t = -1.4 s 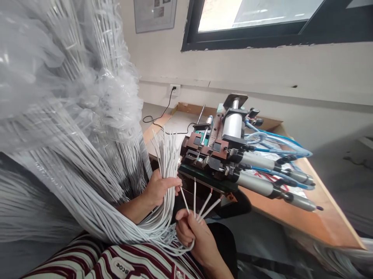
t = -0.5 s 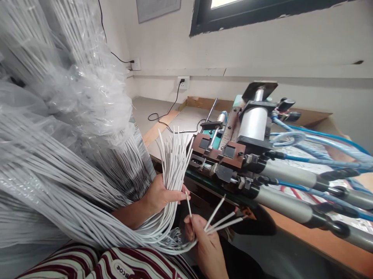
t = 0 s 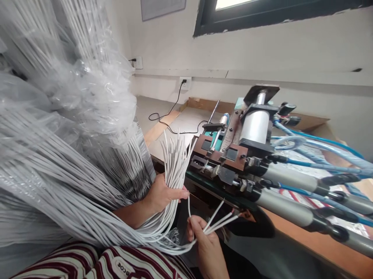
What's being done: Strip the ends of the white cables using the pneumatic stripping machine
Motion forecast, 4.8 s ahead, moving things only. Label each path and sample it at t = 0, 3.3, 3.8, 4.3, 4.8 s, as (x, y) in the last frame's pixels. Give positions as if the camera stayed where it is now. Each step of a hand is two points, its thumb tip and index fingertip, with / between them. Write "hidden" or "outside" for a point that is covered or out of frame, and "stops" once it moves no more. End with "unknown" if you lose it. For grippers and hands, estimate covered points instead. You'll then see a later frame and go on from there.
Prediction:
large bundle of white cables: (172, 191) (179, 178) (181, 181) (180, 182) (179, 183)
small bunch of stripped white cables: (206, 230) (210, 188) (207, 191) (213, 190) (213, 189)
left hand: (190, 194)/(185, 192) (194, 178)/(189, 170) (195, 183)/(190, 174) unknown
right hand: (191, 217)/(186, 225) (202, 178)/(198, 181) (197, 175)/(192, 174) (203, 173)/(201, 176) (200, 176)/(194, 177)

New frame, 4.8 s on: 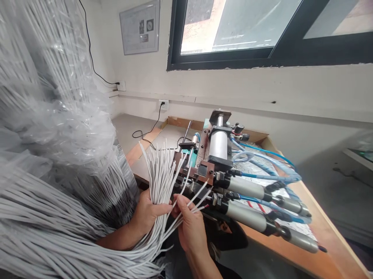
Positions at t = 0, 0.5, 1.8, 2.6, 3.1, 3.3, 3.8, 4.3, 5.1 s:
large bundle of white cables: (160, 206) (159, 204) (157, 212) (157, 213) (154, 216) (155, 215) (156, 214) (150, 206) (152, 217)
small bunch of stripped white cables: (190, 209) (192, 213) (189, 208) (189, 208) (197, 225) (197, 223) (195, 216) (186, 234) (169, 250)
single white cable: hidden hidden hidden hidden (178, 216) (179, 213) (179, 210) (168, 229) (156, 233)
left hand: (172, 207)/(169, 198) (169, 202)/(166, 194) (170, 215)/(172, 202) (168, 215)/(167, 209) (167, 217)/(166, 212) (166, 216)/(165, 211) (167, 214)/(166, 209) (162, 203)/(159, 198) (168, 219)/(165, 214)
right hand: (178, 197)/(174, 197) (178, 200)/(175, 203) (175, 199)/(171, 199) (178, 198)/(173, 200) (180, 211)/(177, 210) (180, 212)/(177, 210) (178, 205)/(176, 211) (168, 231)/(163, 234) (155, 252)/(156, 266)

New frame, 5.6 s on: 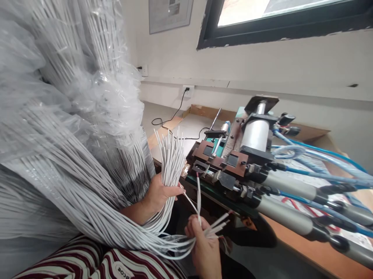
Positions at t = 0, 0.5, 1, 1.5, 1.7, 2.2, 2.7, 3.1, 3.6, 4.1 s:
large bundle of white cables: (170, 188) (172, 184) (168, 175) (170, 176) (171, 178) (166, 192) (160, 201) (166, 192) (173, 192) (173, 194)
single white cable: (195, 209) (185, 204) (204, 188) (206, 184) (201, 189) (177, 216) (171, 229) (180, 224) stops
left hand: (186, 190)/(182, 186) (187, 187)/(182, 180) (180, 172)/(176, 168) (183, 175)/(178, 170) (185, 176)/(180, 172) (182, 192)/(178, 185) (175, 204)/(173, 195) (182, 192)/(178, 184) (189, 194)/(186, 186) (188, 199)/(188, 191)
right hand: (192, 216)/(188, 221) (193, 210)/(190, 210) (208, 181)/(201, 180) (207, 176)/(201, 179) (203, 183)/(196, 186) (179, 220)/(172, 230) (173, 237)/(169, 245) (244, 232)/(235, 227) unknown

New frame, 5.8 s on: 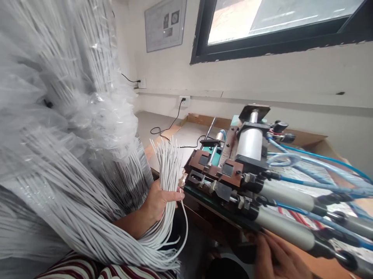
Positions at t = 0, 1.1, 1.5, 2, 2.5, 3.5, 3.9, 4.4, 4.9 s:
large bundle of white cables: (169, 194) (172, 183) (174, 185) (177, 190) (178, 188) (182, 193) (178, 192) (179, 191) (178, 183)
single white cable: (186, 217) (201, 197) (201, 196) (188, 190) (194, 194) (198, 198) hidden hidden hidden
left hand: (184, 196)/(180, 190) (185, 180)/(182, 178) (186, 182)/(183, 179) (189, 190)/(185, 183) (192, 187)/(187, 183) (195, 191)/(191, 186) (191, 189)/(188, 185) (191, 189)/(188, 185) (189, 180)/(185, 175)
right hand: (272, 238)/(269, 231) (202, 193)/(196, 194) (202, 191)/(196, 192) (185, 205)/(179, 204) (198, 195)/(189, 195) (199, 187)/(193, 188) (202, 192)/(197, 194) (194, 191)/(190, 191) (202, 189)/(200, 194)

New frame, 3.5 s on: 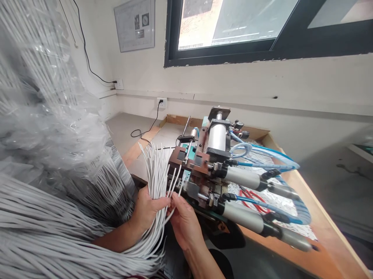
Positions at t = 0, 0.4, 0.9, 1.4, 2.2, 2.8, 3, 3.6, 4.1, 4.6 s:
large bundle of white cables: (159, 202) (155, 202) (156, 201) (154, 193) (154, 207) (155, 210) (154, 208) (152, 209) (151, 202) (152, 199)
small bunch of stripped white cables: hidden (188, 212) (184, 211) (193, 210) (189, 212) (185, 207) (188, 214) (187, 208) (190, 212) (190, 204)
left hand: (170, 199)/(167, 193) (167, 198)/(164, 193) (167, 198)/(164, 193) (165, 189)/(161, 183) (166, 207)/(164, 198) (166, 209)/(165, 200) (164, 208)/(163, 202) (164, 207)/(162, 203) (164, 199)/(161, 195) (164, 194)/(161, 191)
right hand: (174, 194)/(169, 196) (177, 198)/(174, 200) (170, 199)/(167, 198) (177, 196)/(176, 200) (175, 199)/(171, 200) (171, 196)/(168, 199) (173, 200)/(170, 203) (171, 200)/(166, 201) (175, 199)/(172, 199) (177, 192)/(175, 193)

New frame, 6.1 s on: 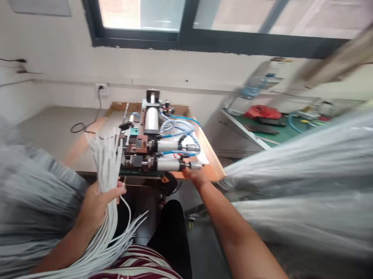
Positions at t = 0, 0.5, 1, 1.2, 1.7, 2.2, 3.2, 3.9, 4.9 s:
large bundle of white cables: (109, 194) (115, 196) (116, 202) (119, 201) (115, 194) (110, 185) (100, 179) (100, 183) (105, 185)
single white cable: (128, 206) (127, 207) (123, 215) (127, 215) (136, 200) (129, 190) (124, 178) (136, 177) (134, 173)
red-handled scissors: (177, 173) (182, 191) (140, 212) (145, 212) (189, 162) (183, 160) (163, 153) stops
left hand: (126, 188)/(121, 181) (129, 191)/(126, 185) (132, 198)/(128, 194) (133, 199)/(129, 195) (127, 187)/(123, 181) (120, 178)/(115, 175) (110, 173)/(108, 169) (109, 175)/(109, 173) (115, 179)/(114, 173)

